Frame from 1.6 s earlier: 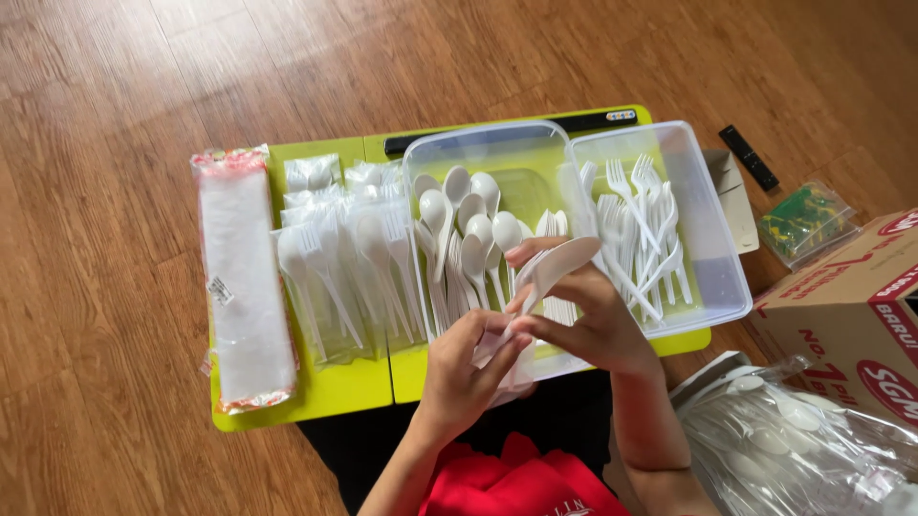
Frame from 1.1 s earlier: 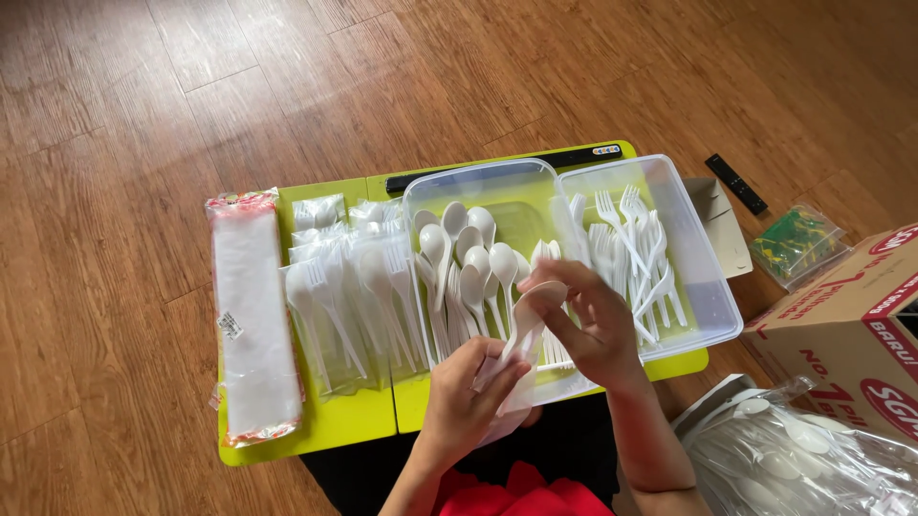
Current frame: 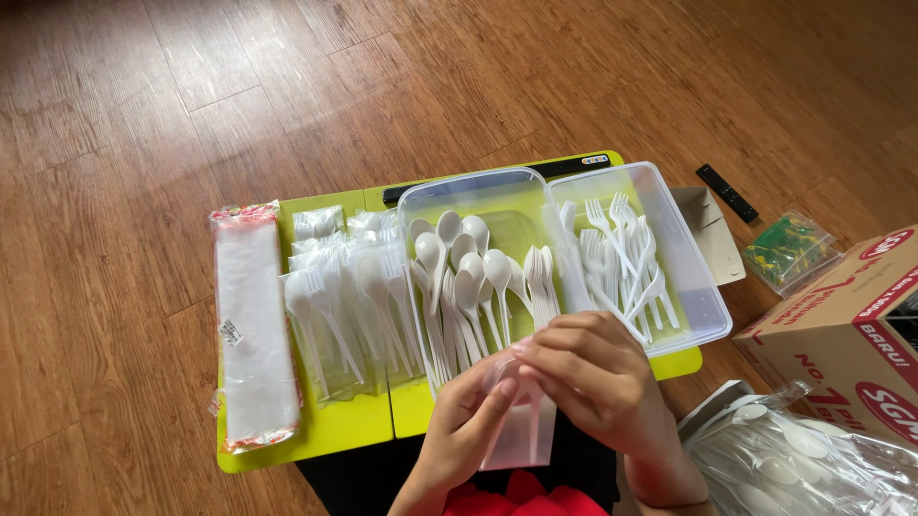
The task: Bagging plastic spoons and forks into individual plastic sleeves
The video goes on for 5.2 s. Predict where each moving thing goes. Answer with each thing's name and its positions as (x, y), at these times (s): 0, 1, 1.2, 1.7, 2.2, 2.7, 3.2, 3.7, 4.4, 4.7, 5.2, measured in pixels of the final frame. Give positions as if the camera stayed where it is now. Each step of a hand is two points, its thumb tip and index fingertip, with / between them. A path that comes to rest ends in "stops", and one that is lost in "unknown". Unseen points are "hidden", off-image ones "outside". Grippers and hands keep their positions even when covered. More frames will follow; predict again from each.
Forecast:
clear plastic sleeve: (519, 423) (545, 402) (575, 432) (629, 439) (544, 363) (526, 358) (523, 360) (526, 372) (517, 405) (530, 436) (532, 412)
left hand: (512, 382)/(528, 348) (541, 433)/(538, 359) (497, 413)/(565, 412) (585, 463)/(585, 432) (533, 416)/(526, 389) (517, 407)/(524, 408) (502, 400)/(456, 337) (519, 429)/(504, 373) (518, 441)/(498, 425) (521, 451)/(511, 412) (531, 421)/(513, 382)
right hand: (532, 372)/(524, 355) (585, 406)/(587, 407) (634, 427)/(630, 431) (689, 417)/(659, 360) (548, 405)/(556, 387) (552, 409)/(569, 343) (562, 399)/(548, 382) (537, 423)/(540, 378) (575, 404)/(543, 403) (557, 411)/(546, 410) (545, 422)/(549, 388)

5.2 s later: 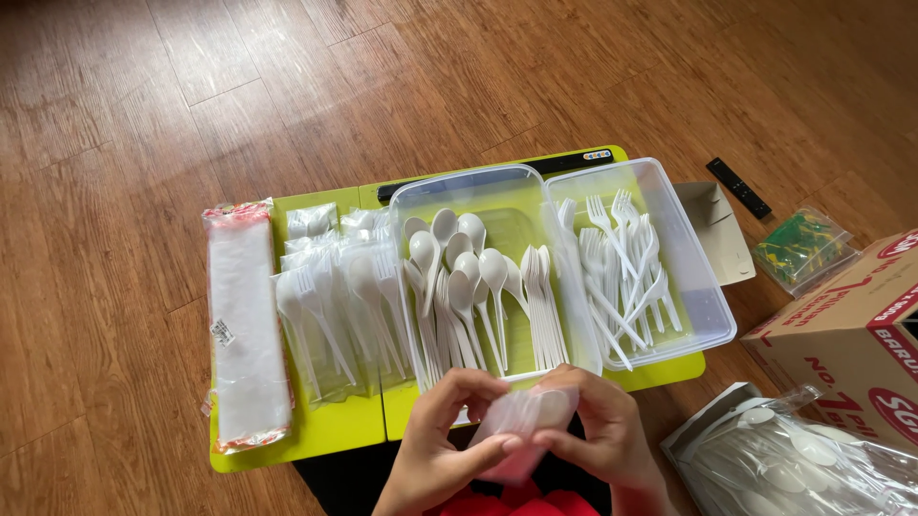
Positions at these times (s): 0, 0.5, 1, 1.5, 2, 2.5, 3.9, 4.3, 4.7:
clear plastic sleeve: (522, 427) (526, 413) (503, 405) (485, 411) (500, 417) (494, 431) (316, 344) (370, 318) (380, 313)
left hand: (519, 438)/(503, 395) (501, 410)/(489, 403) (455, 401)/(455, 408) (439, 407)/(439, 407) (460, 419)/(467, 406) (450, 428)/(453, 419) (301, 345)/(261, 316) (370, 307)/(350, 293) (379, 308)/(348, 300)
right hand: (535, 438)/(540, 402) (542, 420)/(557, 401) (519, 416)/(532, 401) (497, 426)/(505, 407) (517, 433)/(525, 418) (506, 447)/(515, 431) (523, 376)/(518, 357) (492, 383)/(495, 358) (490, 379)/(495, 359)

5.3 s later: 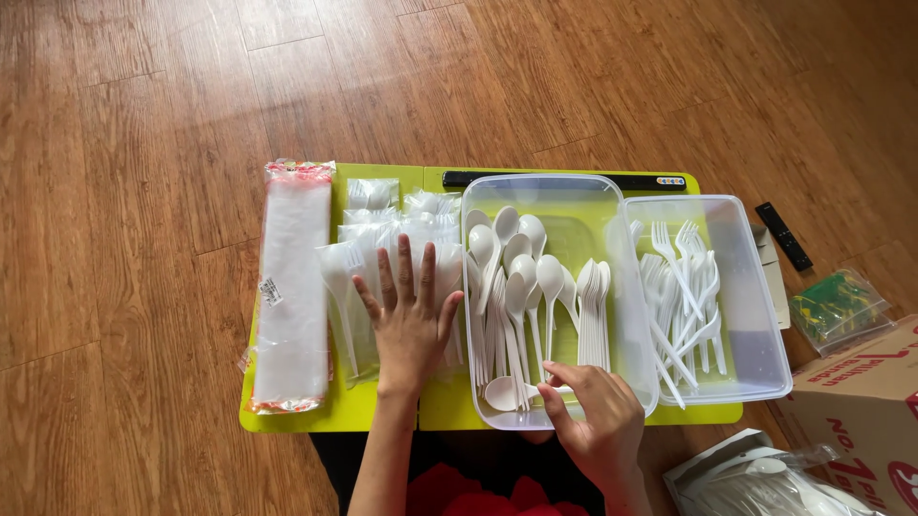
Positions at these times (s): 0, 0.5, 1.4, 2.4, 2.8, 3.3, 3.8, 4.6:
clear plastic sleeve: hidden hidden hidden (655, 514) (563, 417) (556, 410) (560, 394) (548, 395)
left hand: (462, 295)/(429, 246) (377, 309)/(311, 285) (259, 371)/(243, 361) outside/(588, 503) (566, 402)/(541, 404) (563, 370)/(543, 349) (551, 365)/(560, 320) (575, 386)/(565, 347)
right hand: (542, 385)/(544, 369) (539, 388)/(539, 373) (533, 388)/(528, 371) (586, 479)/(582, 461) (593, 448)/(588, 419) (701, 364)/(704, 348) (660, 348)/(657, 315) (740, 368)/(723, 346)

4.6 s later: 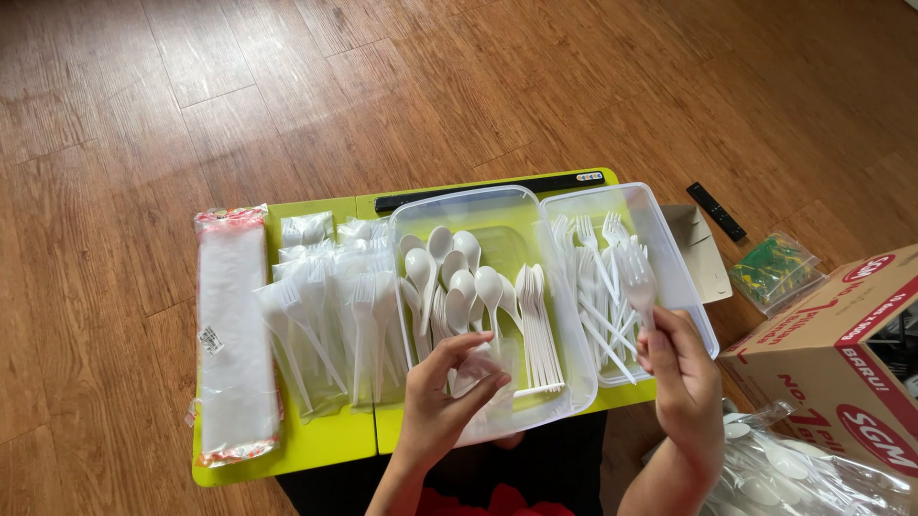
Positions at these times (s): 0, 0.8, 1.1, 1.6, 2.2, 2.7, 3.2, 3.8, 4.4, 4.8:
clear plastic sleeve: (482, 390) (502, 415) (497, 408) (501, 413) (488, 404) (489, 398) (485, 392) (480, 412) (482, 402) (482, 402)
white plastic fork: (644, 304) (597, 346) (597, 336) (626, 332) (518, 357) (523, 355) (534, 358) (498, 366) (484, 369) (485, 367)
left hand: (507, 377)/(491, 342) (517, 401)/(502, 371) (495, 395)/(498, 373) (509, 400)/(492, 378) (504, 389)/(485, 351) (509, 394)/(508, 375) (512, 396)/(500, 378) (504, 388)/(496, 360) (494, 386)/(481, 359) (497, 384)/(485, 361)
right hand: (656, 336)/(641, 318) (562, 366)/(586, 354) (564, 358)/(589, 343) (591, 340)/(620, 332) (508, 383)/(523, 367) (530, 375)/(550, 320) (543, 359)/(570, 334) (536, 361)/(523, 331) (524, 383)/(516, 362) (516, 377)/(494, 354)

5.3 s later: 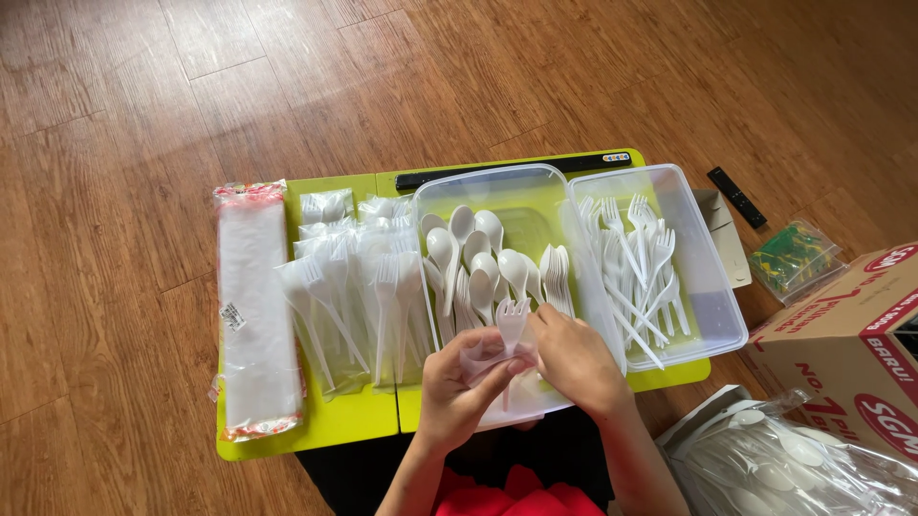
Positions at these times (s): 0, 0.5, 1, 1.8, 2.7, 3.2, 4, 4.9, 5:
clear plastic sleeve: (505, 383) (504, 378) (513, 384) (514, 379) (511, 382) (520, 392) (550, 409) (529, 409) (527, 399)
white plastic fork: (508, 350) (513, 350) (530, 339) (538, 336) (536, 329) (549, 329) (547, 387) hidden hidden
white plastic spoon: hidden (568, 262) (679, 303) (640, 310) (565, 324) (543, 319) (556, 368) hidden hidden
left hand: (520, 367)/(509, 342) (526, 369)/(510, 351) (536, 370)/(524, 336) (540, 368)/(517, 341) (535, 368)/(520, 342) (536, 369)/(537, 323) (560, 424)/(569, 351) (544, 410)/(557, 361) (533, 406)/(544, 354)
right hand: (530, 352)/(534, 336) (580, 301)/(589, 253) (625, 323)/(616, 313) (584, 327)/(570, 319) (540, 344)/(511, 343) (552, 342)/(629, 252) (591, 347)/(585, 330) (547, 405)/(544, 382) (547, 405)/(548, 384)

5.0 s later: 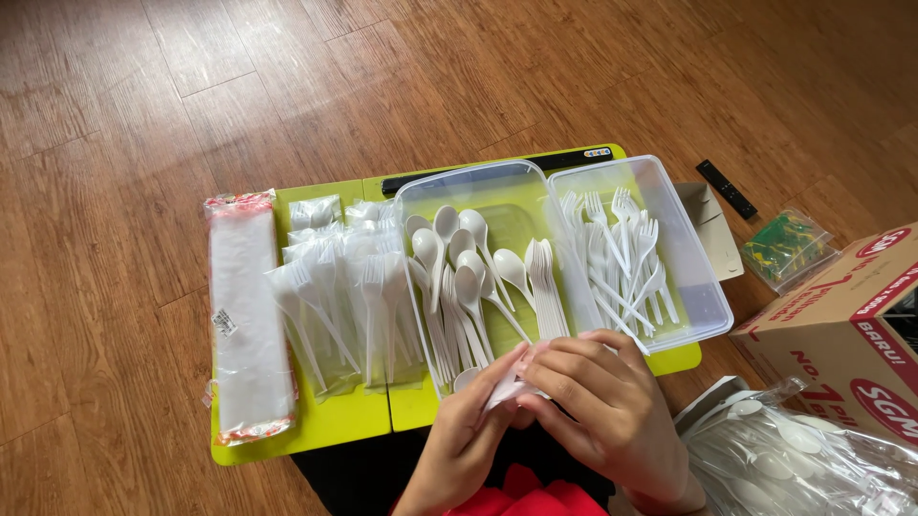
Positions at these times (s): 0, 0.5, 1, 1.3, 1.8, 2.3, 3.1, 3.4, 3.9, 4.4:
clear plastic sleeve: (508, 391) (504, 416) (512, 417) (511, 425) (549, 494) (469, 392) (512, 361) (506, 355) (508, 353) (509, 380)
left hand: (515, 399)/(525, 348) (500, 422)/(511, 361) (509, 427)/(525, 371) (523, 446)/(536, 384) (538, 486)/(558, 469) (457, 411)/(447, 398) (487, 382)/(501, 370) (482, 384)/(485, 363) (504, 420)/(495, 370) (482, 419)/(489, 386)
right hand: (525, 396)/(526, 375) (525, 428)/(502, 406) (511, 431)/(505, 421) (532, 451)/(530, 444) outside/(604, 514) (517, 464)/(500, 357) (518, 391)/(514, 362) (528, 391)/(588, 345) (530, 405)/(526, 363) (523, 415)/(522, 375)

